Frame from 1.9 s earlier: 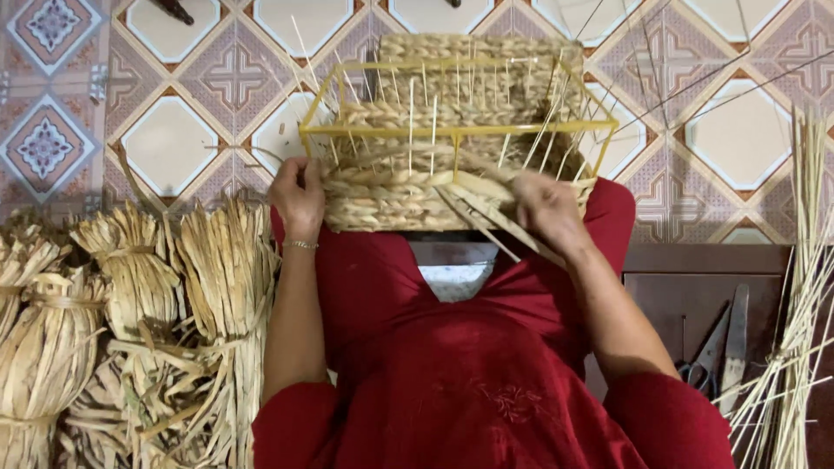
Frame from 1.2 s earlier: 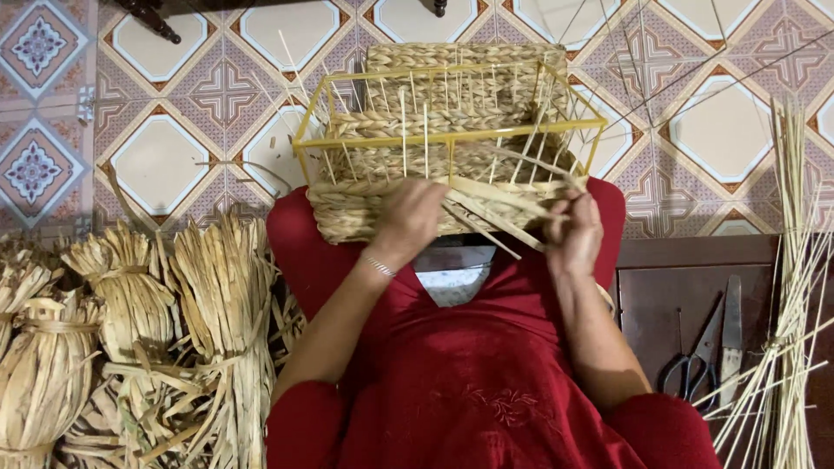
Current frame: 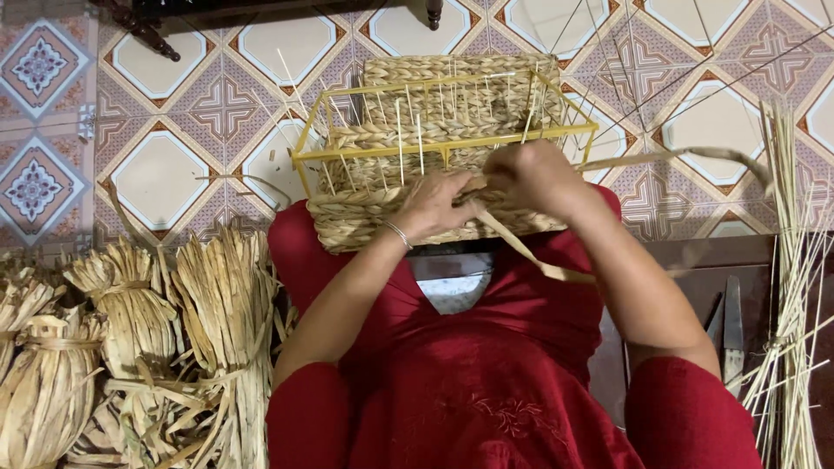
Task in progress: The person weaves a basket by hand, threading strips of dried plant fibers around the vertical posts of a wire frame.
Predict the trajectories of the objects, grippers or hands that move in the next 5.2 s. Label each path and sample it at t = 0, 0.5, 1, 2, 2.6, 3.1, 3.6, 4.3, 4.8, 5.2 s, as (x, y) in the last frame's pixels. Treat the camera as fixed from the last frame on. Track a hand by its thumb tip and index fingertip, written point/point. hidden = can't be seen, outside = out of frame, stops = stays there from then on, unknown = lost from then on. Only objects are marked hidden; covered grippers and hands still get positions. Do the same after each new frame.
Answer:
woven basket with yellow wire frame: (440, 169) (443, 166) (444, 164) (442, 158) (438, 160) (435, 158) (440, 160) (437, 154) stops
pale dried fiber strip: (639, 158) (615, 210) (606, 244) (517, 207) (607, 222) (588, 208) (613, 248) (619, 177) (535, 198) (593, 202)
left hand: (475, 208)/(473, 188) (464, 200)/(454, 189) (466, 174)/(480, 142) (490, 189)/(487, 171) (475, 171)/(475, 169) (479, 168)/(474, 132) (493, 167)/(505, 156) (510, 210)/(506, 188) (500, 186)/(503, 178) (499, 175)/(496, 169)
right hand: (490, 177)/(491, 174) (480, 180)/(502, 173) (488, 225)/(501, 196) (534, 149)/(543, 152) (515, 185)/(541, 178) (678, 192)/(728, 168) (515, 208)/(526, 194) (526, 185)/(530, 175) (522, 181)/(528, 175) (511, 171)/(533, 170)

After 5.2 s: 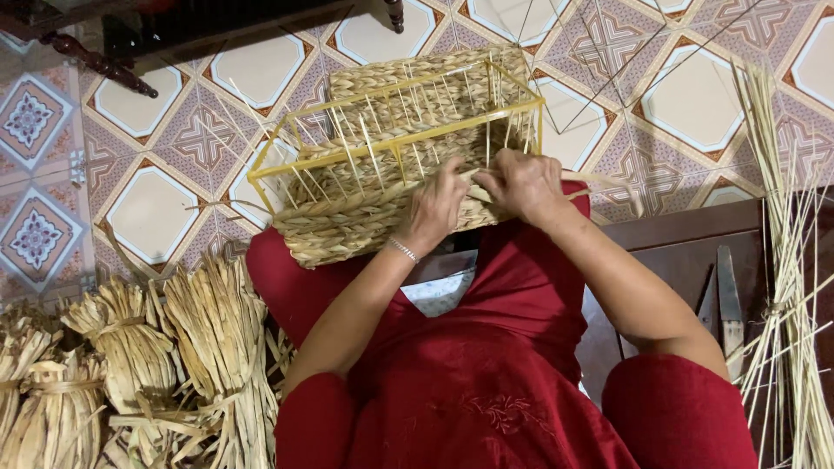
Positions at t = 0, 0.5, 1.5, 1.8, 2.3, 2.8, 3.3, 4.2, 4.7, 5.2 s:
woven basket with yellow wire frame: (400, 164) (399, 165) (397, 167) (396, 169) (389, 170) (397, 170) (402, 176) (403, 183) (394, 183) (396, 176)
pale dried fiber strip: (573, 194) (536, 200) (545, 246) (548, 239) (539, 244) (530, 257) stops
long dried fiber strip: hidden hidden hidden hidden hidden hidden hidden (282, 286) (477, 248) (673, 264)
left hand: (464, 183)/(460, 178) (471, 165)/(453, 133) (488, 179)/(487, 166) (478, 189)/(478, 180) (474, 164)/(468, 135) (276, 209)/(265, 198) (263, 218)/(240, 206) (275, 308)/(281, 300) (460, 255)/(459, 238) (479, 188)/(480, 173)
right hand: (480, 176)/(501, 172) (553, 166)/(572, 152) (513, 149)/(534, 152) (491, 166)/(512, 151) (519, 172)/(544, 165) (528, 163)/(540, 174) (540, 184)/(550, 201) (538, 193)/(554, 185) (549, 198)/(528, 189) (783, 115)/(796, 111)

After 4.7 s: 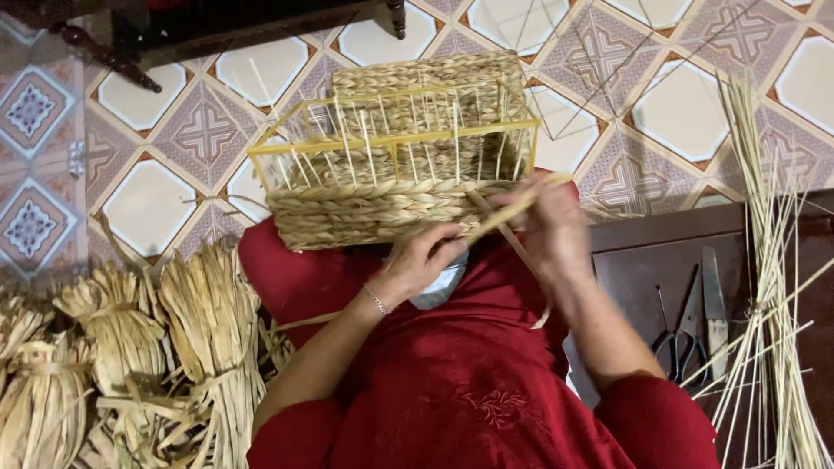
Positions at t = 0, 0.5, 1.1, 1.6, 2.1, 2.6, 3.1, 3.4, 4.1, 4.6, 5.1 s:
woven basket with yellow wire frame: (397, 167) (400, 161) (408, 159) (402, 156) stops
pale dried fiber strip: (521, 253) (526, 243) (519, 255) (515, 224) (525, 177) (512, 175) hidden hidden hidden hidden hidden
long dried fiber strip: (476, 232) (663, 252) (613, 193) (590, 190) (595, 225) (566, 220) (533, 201) (524, 200) (657, 201) (637, 172) (628, 196)
left hand: (459, 239)/(458, 224) (479, 177)/(480, 163) (474, 197)/(473, 195) (477, 167)/(485, 153) (488, 200)/(498, 177) (494, 183)/(495, 180) (490, 158)/(492, 123) (487, 165)/(500, 158) (512, 202)/(521, 173) (508, 187)/(505, 179) (511, 160)/(503, 161)
right hand: (545, 183)/(526, 176) (765, 109)/(777, 106) (493, 180)/(506, 178) (507, 229)/(515, 210) (523, 164)/(536, 163) (516, 171)/(546, 165) (532, 184)/(550, 175) (530, 211)/(546, 177) (544, 184)/(540, 176) (527, 179)/(543, 167) (540, 187)/(542, 161)

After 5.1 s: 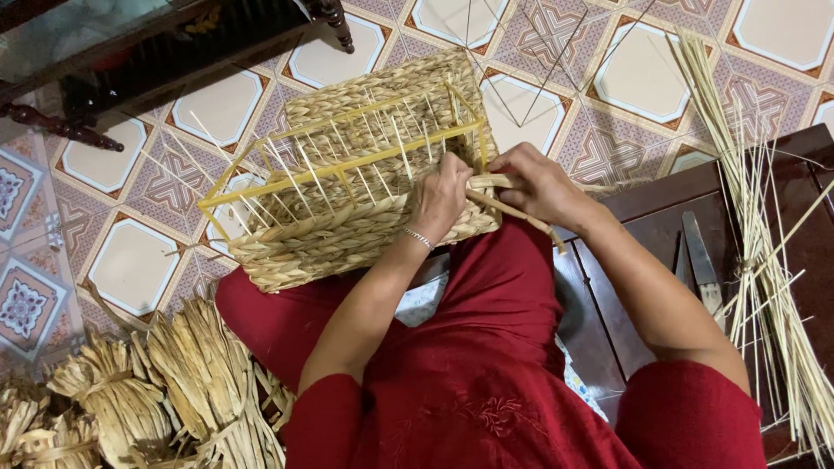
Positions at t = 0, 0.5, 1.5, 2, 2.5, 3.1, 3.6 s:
woven basket with yellow wire frame: (352, 184) (357, 186) (359, 183) (352, 184) (384, 154) (377, 190) (337, 210)
long dried fiber strip: (586, 189) (487, 184) (505, 191) (562, 209) (496, 192) (391, 345) (387, 343)
left hand: (468, 167)/(460, 170) (467, 180)/(460, 163) (486, 167)/(479, 172) (491, 168)/(481, 186) (423, 133)/(424, 145) (294, 272)/(289, 269) (282, 263)/(291, 247)
right hand: (498, 194)/(495, 167) (499, 166)/(498, 172) (487, 159)/(484, 150) (517, 159)/(507, 160) (525, 127)/(536, 107) (468, 261)/(502, 213) (341, 271)/(314, 262)

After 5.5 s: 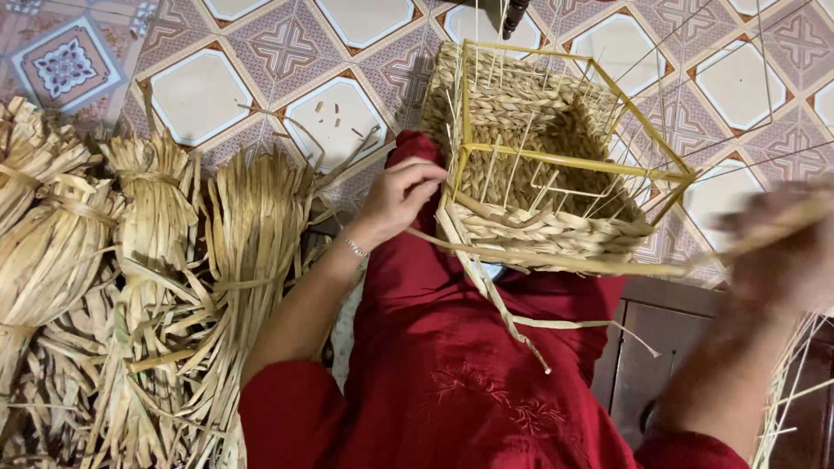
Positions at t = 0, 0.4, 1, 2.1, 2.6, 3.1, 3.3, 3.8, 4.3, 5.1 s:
long dried fiber strip: (508, 317) (509, 317) (494, 301) (525, 246) hidden hidden hidden hidden hidden hidden
long tan dried fiber strip: (625, 267) (649, 273) (571, 225) (514, 206) (711, 207) (541, 295) (534, 294) (519, 278) (635, 271) (630, 242)
left hand: (434, 186)/(440, 175) (446, 192)/(466, 185) (442, 183)/(458, 184) (469, 199)/(460, 170) (485, 222)/(481, 211) (485, 224)/(486, 204) (471, 213)/(473, 217) (485, 194)/(493, 183) (489, 238)/(507, 204) (496, 233)/(482, 234)
right hand: (799, 194)/(783, 194) (745, 221)/(770, 205) (469, 193)/(471, 190) (531, 220)/(533, 219) (510, 216)/(530, 219) (542, 206)/(545, 208) (529, 205)/(544, 208) (528, 245)/(545, 224) (547, 232)/(541, 223) (513, 209)/(550, 220)

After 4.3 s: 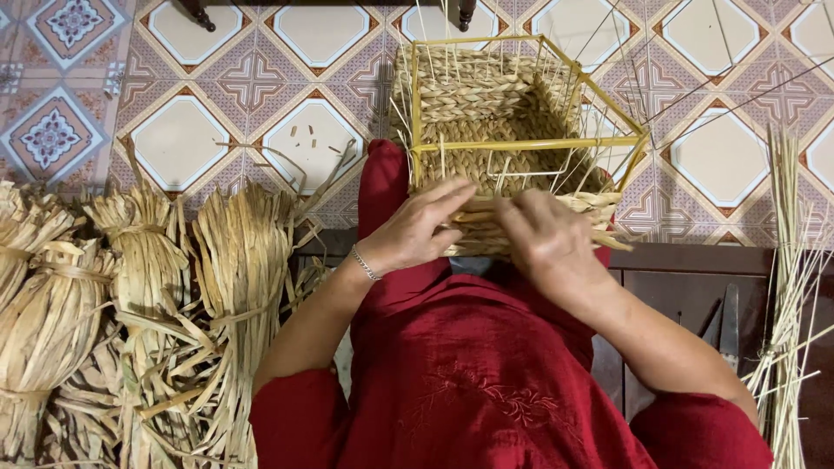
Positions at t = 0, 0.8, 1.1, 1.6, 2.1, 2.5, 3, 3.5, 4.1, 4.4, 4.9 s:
long tan dried fiber strip: (602, 237) (600, 209) (597, 230) (573, 218) (631, 233) (647, 268) (517, 228) (554, 233) (556, 220) (612, 245) (683, 189)
left hand: (459, 228)/(469, 192) (468, 222)/(453, 225) (463, 183)/(459, 180) (464, 178)/(464, 181) (492, 191)/(487, 189) (493, 223)/(488, 215) (482, 211)/(478, 212) (498, 194)/(502, 189) (487, 191)/(493, 187) (491, 186)/(485, 182) (497, 193)/(488, 191)
right hand: (511, 213)/(504, 204) (480, 195)/(519, 200) (499, 210)/(512, 205) (572, 221)/(599, 213) (528, 217)/(527, 210) (507, 202)/(512, 202) (518, 193)/(543, 188) (590, 216)/(602, 217) (565, 229)/(573, 218) (682, 281)/(659, 266) (529, 200)/(526, 192)

